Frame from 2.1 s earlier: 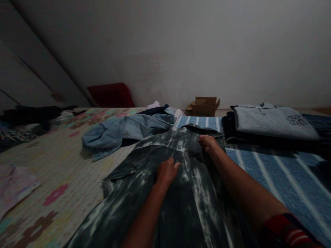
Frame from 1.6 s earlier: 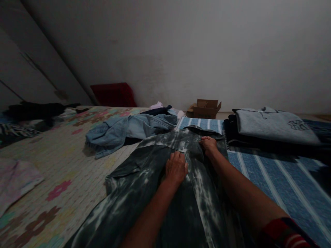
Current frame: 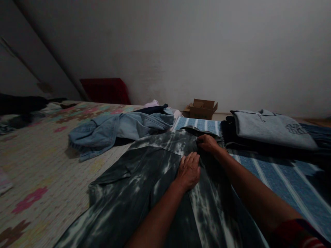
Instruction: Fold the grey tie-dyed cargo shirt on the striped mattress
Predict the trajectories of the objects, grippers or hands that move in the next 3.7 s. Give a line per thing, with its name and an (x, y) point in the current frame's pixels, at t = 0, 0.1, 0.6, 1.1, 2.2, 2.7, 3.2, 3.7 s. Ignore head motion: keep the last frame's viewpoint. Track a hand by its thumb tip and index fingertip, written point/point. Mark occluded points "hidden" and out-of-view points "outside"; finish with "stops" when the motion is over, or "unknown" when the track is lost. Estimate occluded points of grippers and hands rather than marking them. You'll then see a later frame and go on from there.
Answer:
grey tie-dyed cargo shirt: (175, 186) (175, 186) (174, 186) (174, 187) (171, 215) (172, 222) stops
left hand: (198, 168)/(200, 157) (199, 168)/(200, 157) (202, 169)/(202, 159) (204, 170)/(203, 158) (194, 181)/(193, 172) (196, 196)/(190, 178) stops
right hand: (200, 144)/(197, 140) (199, 145)/(197, 143) (196, 142)/(197, 144) (203, 142)/(201, 141) (197, 181)/(195, 175) outside outside unknown

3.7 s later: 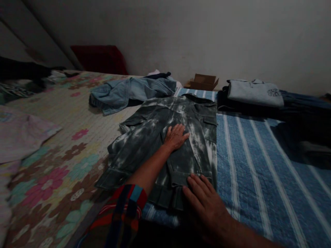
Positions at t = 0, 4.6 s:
grey tie-dyed cargo shirt: (171, 141) (185, 133)
left hand: (189, 134)/(185, 127) (165, 138)/(168, 139)
right hand: (194, 210)/(183, 191) (194, 107)/(194, 108)

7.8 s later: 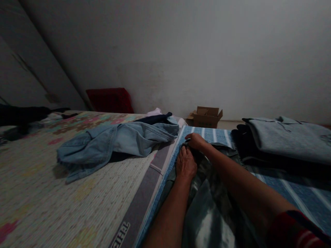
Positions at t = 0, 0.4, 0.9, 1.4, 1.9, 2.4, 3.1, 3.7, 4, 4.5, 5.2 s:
left hand: (190, 157)/(188, 146) (191, 157)/(192, 147) (192, 157)/(193, 148) (192, 157)/(194, 146) (186, 153)/(189, 151) (179, 149)/(183, 149) (180, 148)/(185, 147) (181, 147)/(185, 146) (181, 147)/(186, 146) (186, 147)/(187, 140) (195, 157)/(194, 149)

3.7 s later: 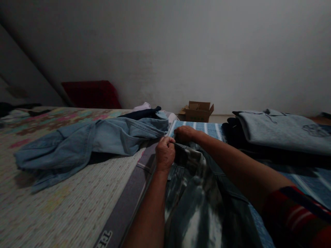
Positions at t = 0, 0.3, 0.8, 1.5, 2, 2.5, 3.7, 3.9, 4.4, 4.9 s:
left hand: (170, 144)/(175, 143) (170, 144)/(175, 143) (176, 144)/(177, 137) (186, 154)/(184, 145) (185, 154)/(186, 144) (184, 153)/(183, 142) (184, 151)/(180, 142) (184, 152)/(180, 141) (175, 147)/(173, 138) (176, 147)/(178, 141)
right hand: (178, 137)/(176, 137) (178, 137)/(177, 138) (178, 135)/(176, 136) (177, 138)/(176, 137) (178, 137)/(175, 135) (186, 146)/(184, 148) unknown

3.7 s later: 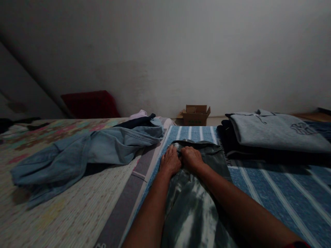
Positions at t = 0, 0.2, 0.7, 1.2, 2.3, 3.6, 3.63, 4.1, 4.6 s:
grey tie-dyed cargo shirt: (194, 200) (193, 199) (194, 198) (194, 199) (198, 203) (198, 203) (199, 203) (198, 203) (200, 214)
left hand: (180, 157)/(176, 147) (180, 158)/(176, 147) (171, 153)/(169, 145) (172, 153)/(174, 147) (174, 156)/(176, 150) (177, 157)/(177, 149) (177, 156)/(177, 149) (180, 154)/(174, 148) (183, 154)/(175, 148)

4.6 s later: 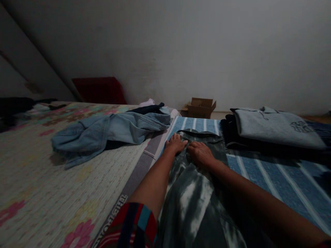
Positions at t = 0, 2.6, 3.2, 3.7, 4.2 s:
grey tie-dyed cargo shirt: (197, 187) (190, 226) (189, 245) outside outside
left hand: (186, 140)/(179, 135) outside (137, 212)/(143, 195) (174, 187)/(189, 185) (154, 193)/(164, 194)
right hand: (190, 152)/(189, 152) (207, 148)/(205, 150) (215, 166)/(208, 159) outside/(219, 209) (227, 231)/(223, 198)

